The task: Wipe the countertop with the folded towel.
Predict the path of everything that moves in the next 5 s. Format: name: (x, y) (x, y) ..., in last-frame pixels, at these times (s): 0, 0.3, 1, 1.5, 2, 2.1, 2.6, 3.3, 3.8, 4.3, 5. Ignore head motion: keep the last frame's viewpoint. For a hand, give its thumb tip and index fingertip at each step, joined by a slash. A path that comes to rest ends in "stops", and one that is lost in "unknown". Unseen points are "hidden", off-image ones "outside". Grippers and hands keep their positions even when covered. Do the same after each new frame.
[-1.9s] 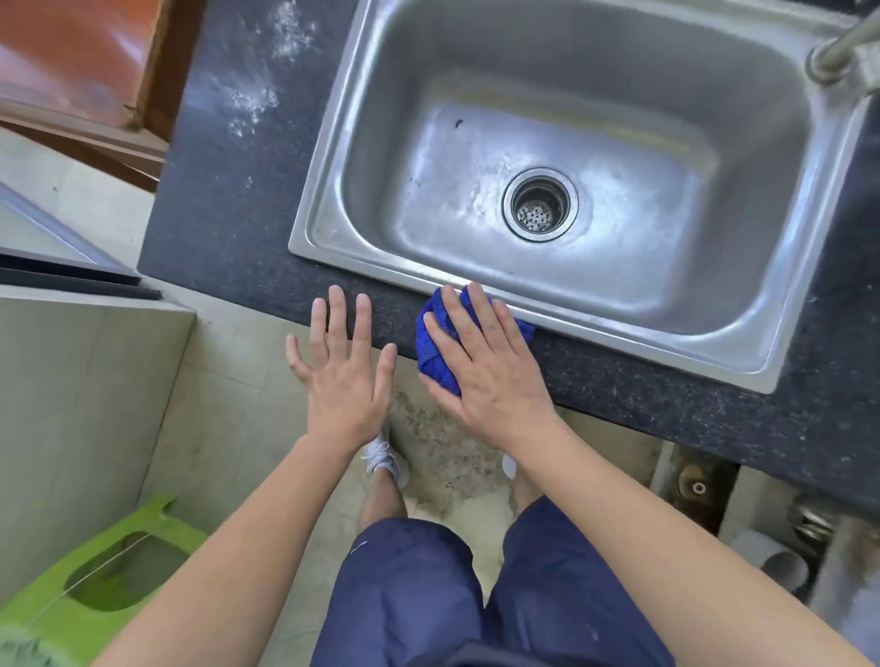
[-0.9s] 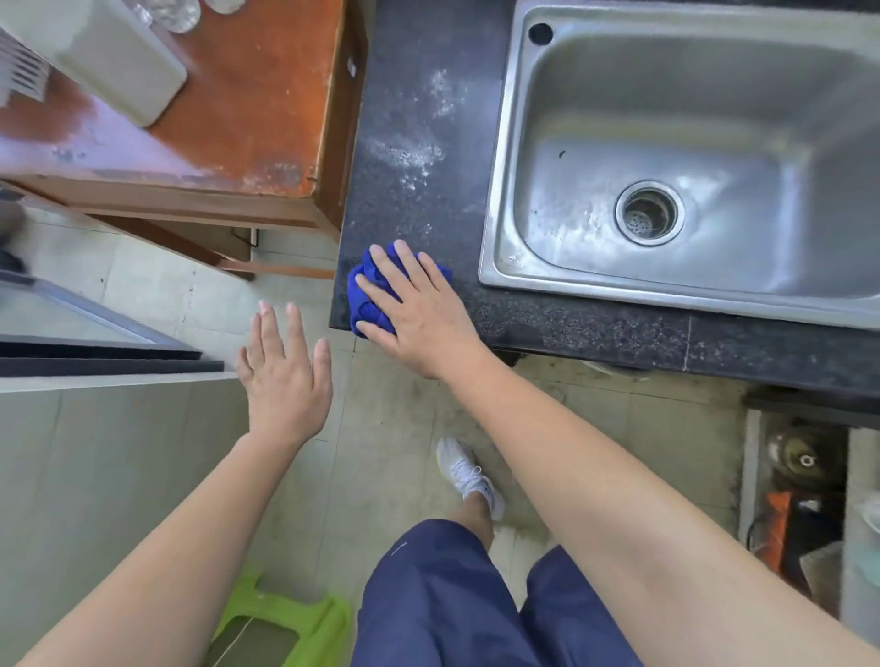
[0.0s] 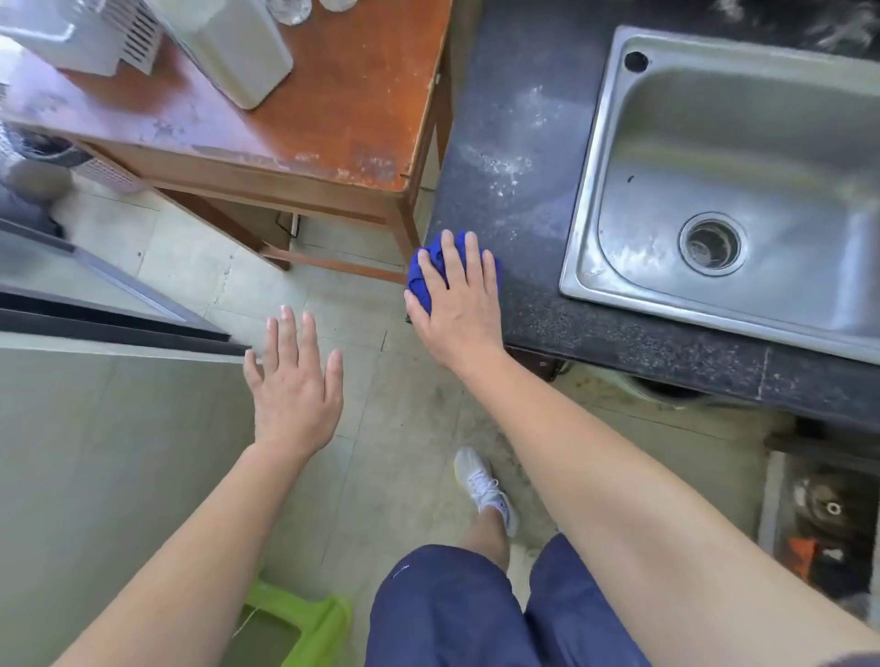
blue towel: (448, 275) (461, 261) (537, 239) (476, 184) (542, 186) (542, 183) (471, 62) (519, 67) (551, 110) (471, 27) (503, 0)
left hand: (330, 355)/(302, 321) (385, 326)/(357, 289) (465, 303)/(421, 261) (466, 298)/(420, 256) (432, 161)/(392, 115) (425, 146)/(393, 108) (414, 152)/(397, 110) (413, 159)/(395, 114) (412, 155)/(396, 111) (416, 154)/(397, 108) (420, 157)/(397, 109)
right hand: (412, 299)/(428, 262) (444, 283)/(447, 245) (501, 261)/(522, 217) (465, 214)/(456, 184) (513, 210)/(527, 170) (507, 206)/(522, 167) (456, 92)/(462, 51) (473, 74)/(507, 54) (533, 133)/(559, 99) (467, 36)/(475, 25) (485, 11)/outside

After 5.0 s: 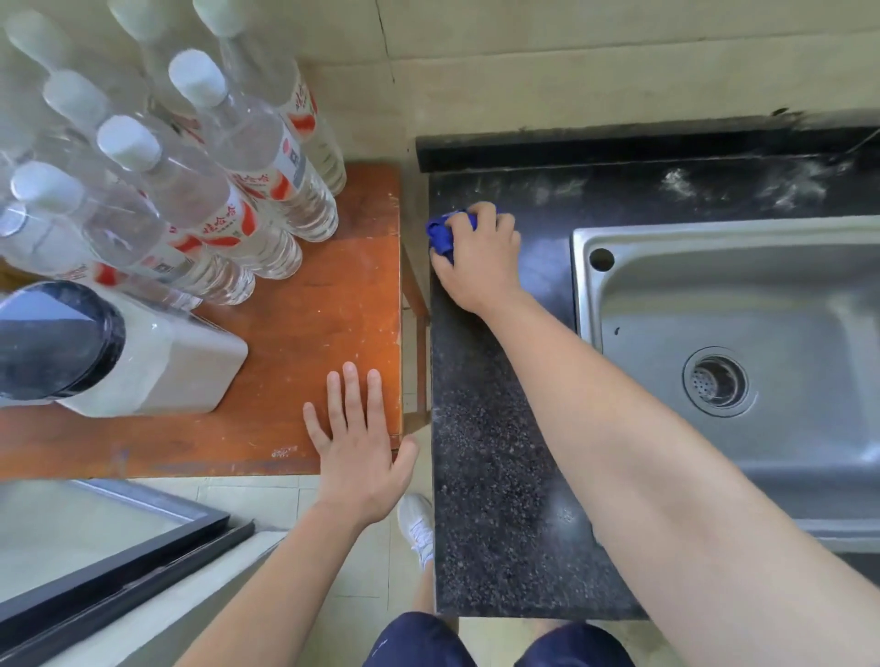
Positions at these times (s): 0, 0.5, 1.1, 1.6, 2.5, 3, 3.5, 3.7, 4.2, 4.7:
blue towel: (451, 234) (623, 220) (577, 178) (430, 196) (598, 189) (541, 202) (446, 424) (427, 488) (723, 375) outside
left hand: (408, 431)/(369, 372) (428, 300)/(390, 252) (426, 306)/(389, 252) (447, 300)/(391, 247) (447, 302)/(389, 246) (447, 303)/(389, 244) (433, 294)/(392, 250) (443, 309)/(393, 254) (604, 356)/(571, 276) (742, 314)/(698, 245)
right hand: (436, 251)/(453, 225) (618, 207)/(637, 191) (581, 166)/(589, 160) (429, 203)/(422, 184) (600, 179)/(608, 176) (535, 198)/(538, 182) (443, 468)/(434, 426) (432, 535)/(416, 500) (728, 382)/(733, 350) outside

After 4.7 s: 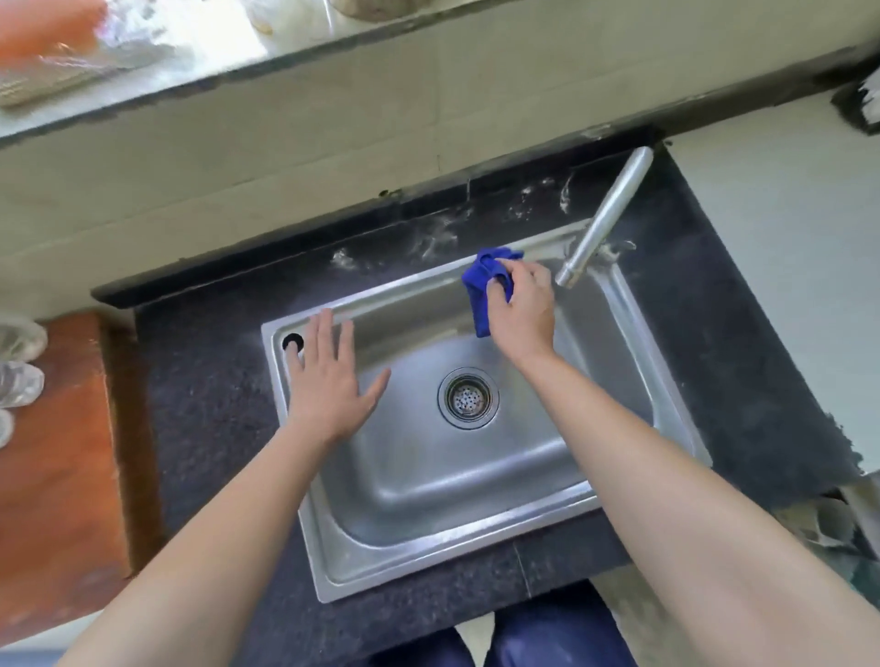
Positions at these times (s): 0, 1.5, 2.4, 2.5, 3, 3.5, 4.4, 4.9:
blue towel: (490, 282) (489, 206) (473, 214) (477, 210) (372, 249) (385, 241) (234, 298) (259, 277)
left hand: (385, 366)/(342, 318) (370, 341)/(311, 287) (369, 343)/(312, 291) (369, 343)/(312, 291) (370, 342)/(309, 286) (366, 343)/(311, 287) (266, 392)/(233, 358) (264, 395)/(234, 363)
right hand: (497, 283)/(495, 266) (454, 222)/(483, 196) (453, 238)/(468, 215) (480, 228)/(485, 202) (373, 272)/(371, 245) (380, 260)/(386, 237) (247, 307)/(238, 288) (254, 300)/(257, 278)

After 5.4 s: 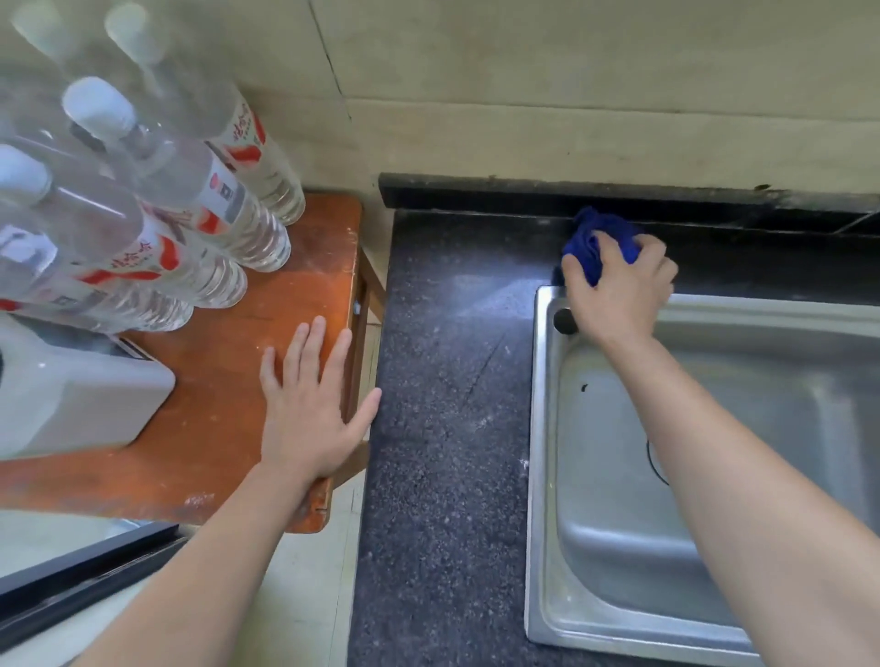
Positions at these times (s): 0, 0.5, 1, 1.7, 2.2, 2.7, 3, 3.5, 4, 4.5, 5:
blue towel: (601, 245) (461, 225) (383, 237) (410, 252) (564, 264) (417, 537) (462, 395) (456, 554) (377, 635) outside outside
left hand: (372, 387)/(342, 334) (373, 388)/(341, 331) (375, 388)/(341, 331) (376, 388)/(340, 331) (366, 383)/(342, 331) (373, 435)/(362, 382) (362, 516)/(364, 464) (346, 516)/(349, 470) (316, 485)/(320, 447) outside/(551, 617) outside/(593, 637)
right hand: (571, 255)/(595, 236) (470, 243)/(476, 213) (378, 260)/(377, 234) (428, 274)/(424, 255) (560, 299)/(560, 275) (471, 542)/(444, 513) (486, 390)/(483, 358) (493, 551)/(481, 514) (405, 636)/(390, 598) outside outside

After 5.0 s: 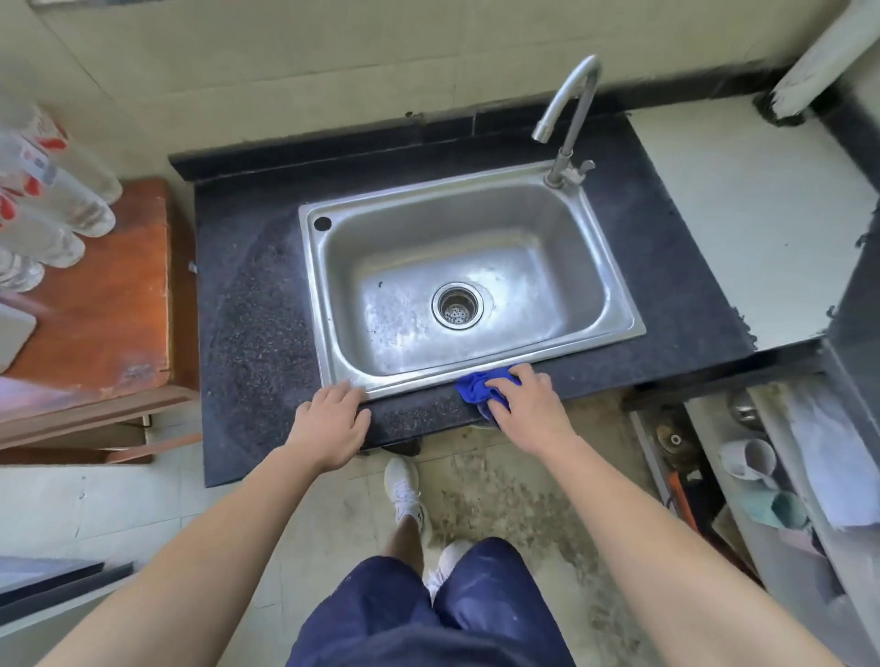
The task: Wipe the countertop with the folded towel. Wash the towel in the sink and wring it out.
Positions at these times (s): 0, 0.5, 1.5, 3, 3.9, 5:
blue towel: (485, 389) (488, 240) (507, 199) (522, 219) (485, 259) (501, 235)
left hand: (365, 407)/(362, 388) (407, 268)/(403, 251) (456, 290)/(421, 261) (518, 157)/(474, 148) (453, 305)/(424, 297) (476, 284)/(461, 279)
right hand: (494, 400)/(491, 383) (509, 258)/(502, 247) (516, 244)/(511, 245) (557, 210)/(575, 170) (497, 311)/(491, 309) (537, 247)/(536, 236)

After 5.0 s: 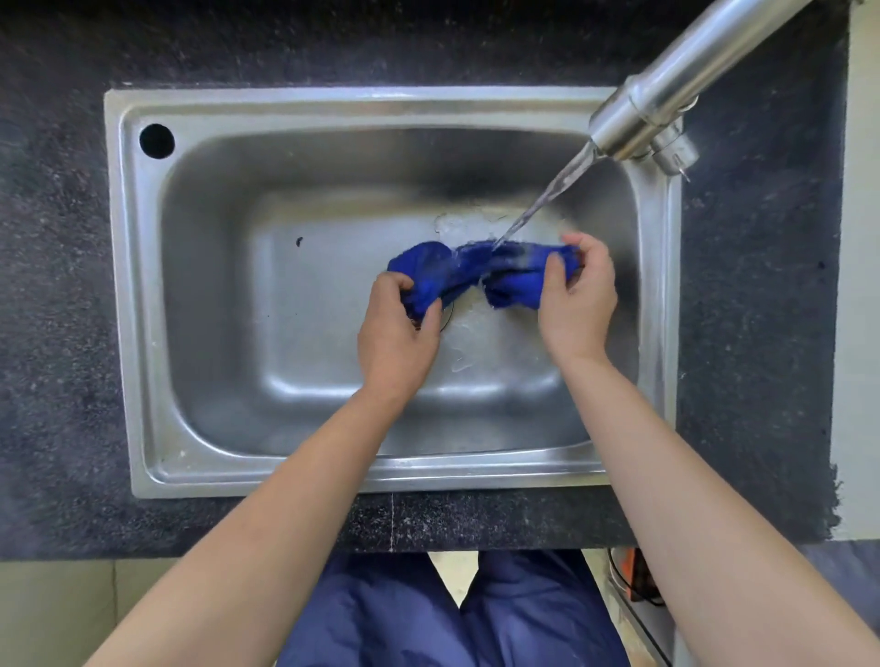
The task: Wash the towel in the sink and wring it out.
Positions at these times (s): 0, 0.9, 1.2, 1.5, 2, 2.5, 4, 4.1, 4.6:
blue towel: (478, 271) (487, 300) (490, 266) (462, 307) (464, 289) (466, 273) (457, 295) (455, 292) (481, 256)
left hand: (436, 303)/(414, 287) (448, 289)/(450, 287) (432, 215)/(441, 205) (438, 337)/(421, 339) (434, 285)/(434, 288) (424, 322)/(412, 296) (448, 315)/(434, 297) (437, 315)/(429, 294) (452, 283)/(442, 257)
right hand: (556, 262)/(563, 239) (541, 274)/(536, 253) (568, 226)/(551, 219) (508, 313)/(511, 308) (507, 272)/(503, 293) (458, 314)/(472, 249) (482, 312)/(474, 264) (479, 301)/(479, 280) (510, 305)/(527, 246)

